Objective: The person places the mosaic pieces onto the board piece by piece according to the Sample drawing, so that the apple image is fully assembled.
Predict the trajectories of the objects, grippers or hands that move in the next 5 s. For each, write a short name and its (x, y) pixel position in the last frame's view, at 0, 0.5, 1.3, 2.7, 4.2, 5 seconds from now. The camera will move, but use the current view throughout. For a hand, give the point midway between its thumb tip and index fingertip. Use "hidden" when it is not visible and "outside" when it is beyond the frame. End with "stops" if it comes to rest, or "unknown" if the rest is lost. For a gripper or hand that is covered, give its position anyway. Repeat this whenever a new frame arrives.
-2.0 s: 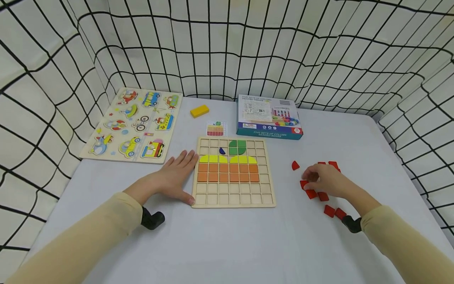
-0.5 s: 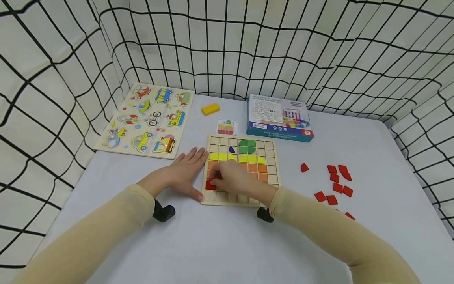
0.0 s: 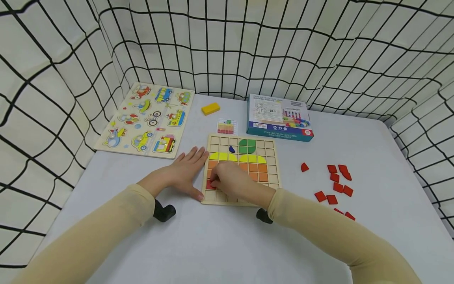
red square tile: (320, 196) (320, 196) (320, 195) (222, 185) stops
right hand: (202, 183) (246, 172) (309, 196) (214, 182) (315, 185) (320, 200)

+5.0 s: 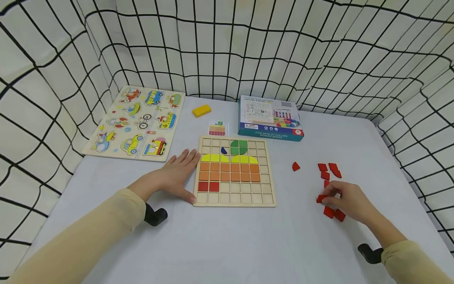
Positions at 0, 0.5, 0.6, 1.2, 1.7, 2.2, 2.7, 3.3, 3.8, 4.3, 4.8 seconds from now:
red square tile: (322, 199) (259, 183) (246, 184) (225, 188) stops
red square tile: (329, 212) (329, 212) (329, 212) (329, 212) (329, 212) (329, 211) (329, 211) (318, 204) (248, 188) (236, 187) (236, 187)
right hand: (312, 198) (253, 181) (240, 183) (217, 186) (216, 187) (261, 182) (317, 209) (308, 203) (242, 185) (228, 185) (227, 185)

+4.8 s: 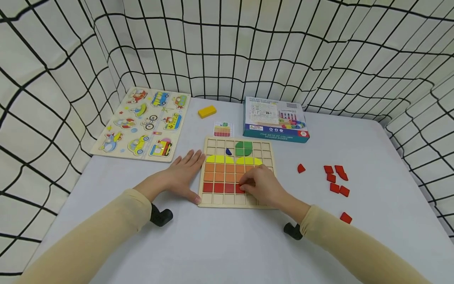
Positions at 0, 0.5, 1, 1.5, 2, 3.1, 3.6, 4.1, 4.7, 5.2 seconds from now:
red square tile: (345, 219) (345, 218) (345, 218) (341, 215) (280, 190) (250, 189) stops
red square tile: (335, 188) (335, 188) (335, 188) (335, 188) (335, 188) (335, 188) (335, 188) (334, 188) (333, 191) (285, 182)
right hand: (231, 186) (284, 183) (333, 211) (330, 214) (273, 187) (241, 187) (273, 178) (327, 187) (326, 190) (279, 181)

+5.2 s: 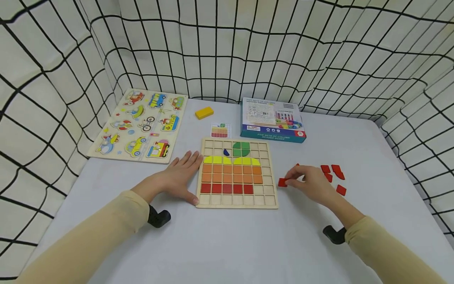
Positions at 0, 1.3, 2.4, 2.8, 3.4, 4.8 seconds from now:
red square tile: (282, 182) (259, 190) stops
red quarter-circle tile: (298, 168) (298, 168) (298, 168) (296, 168) (294, 170) (206, 198)
right hand: (277, 181) (263, 181) (286, 169) (283, 170) (282, 171) (195, 201)

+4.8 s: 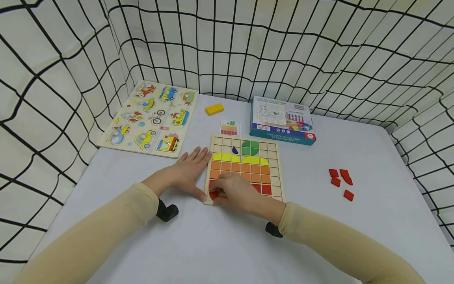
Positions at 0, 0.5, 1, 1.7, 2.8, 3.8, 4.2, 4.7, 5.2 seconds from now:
red square tile: (336, 181) (336, 181) (336, 181) hidden (333, 182) (225, 195) stops
right hand: (204, 198) (203, 197) (207, 196) (307, 167) (323, 181) (218, 193) (215, 194) (214, 194) (207, 197)

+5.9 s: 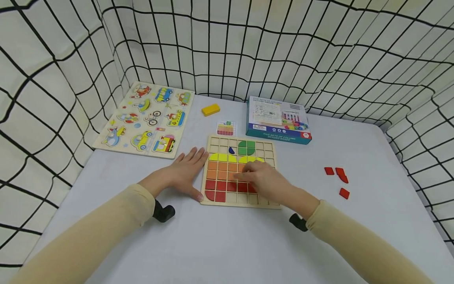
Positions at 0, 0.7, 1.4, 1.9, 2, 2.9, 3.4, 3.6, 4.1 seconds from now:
red square tile: (329, 171) (329, 171) (325, 172) (262, 184) (253, 188) (231, 197) stops
right hand: (232, 181) (322, 166) (315, 172) (256, 180) (247, 184) (224, 194) (237, 187) (270, 176) (336, 173)

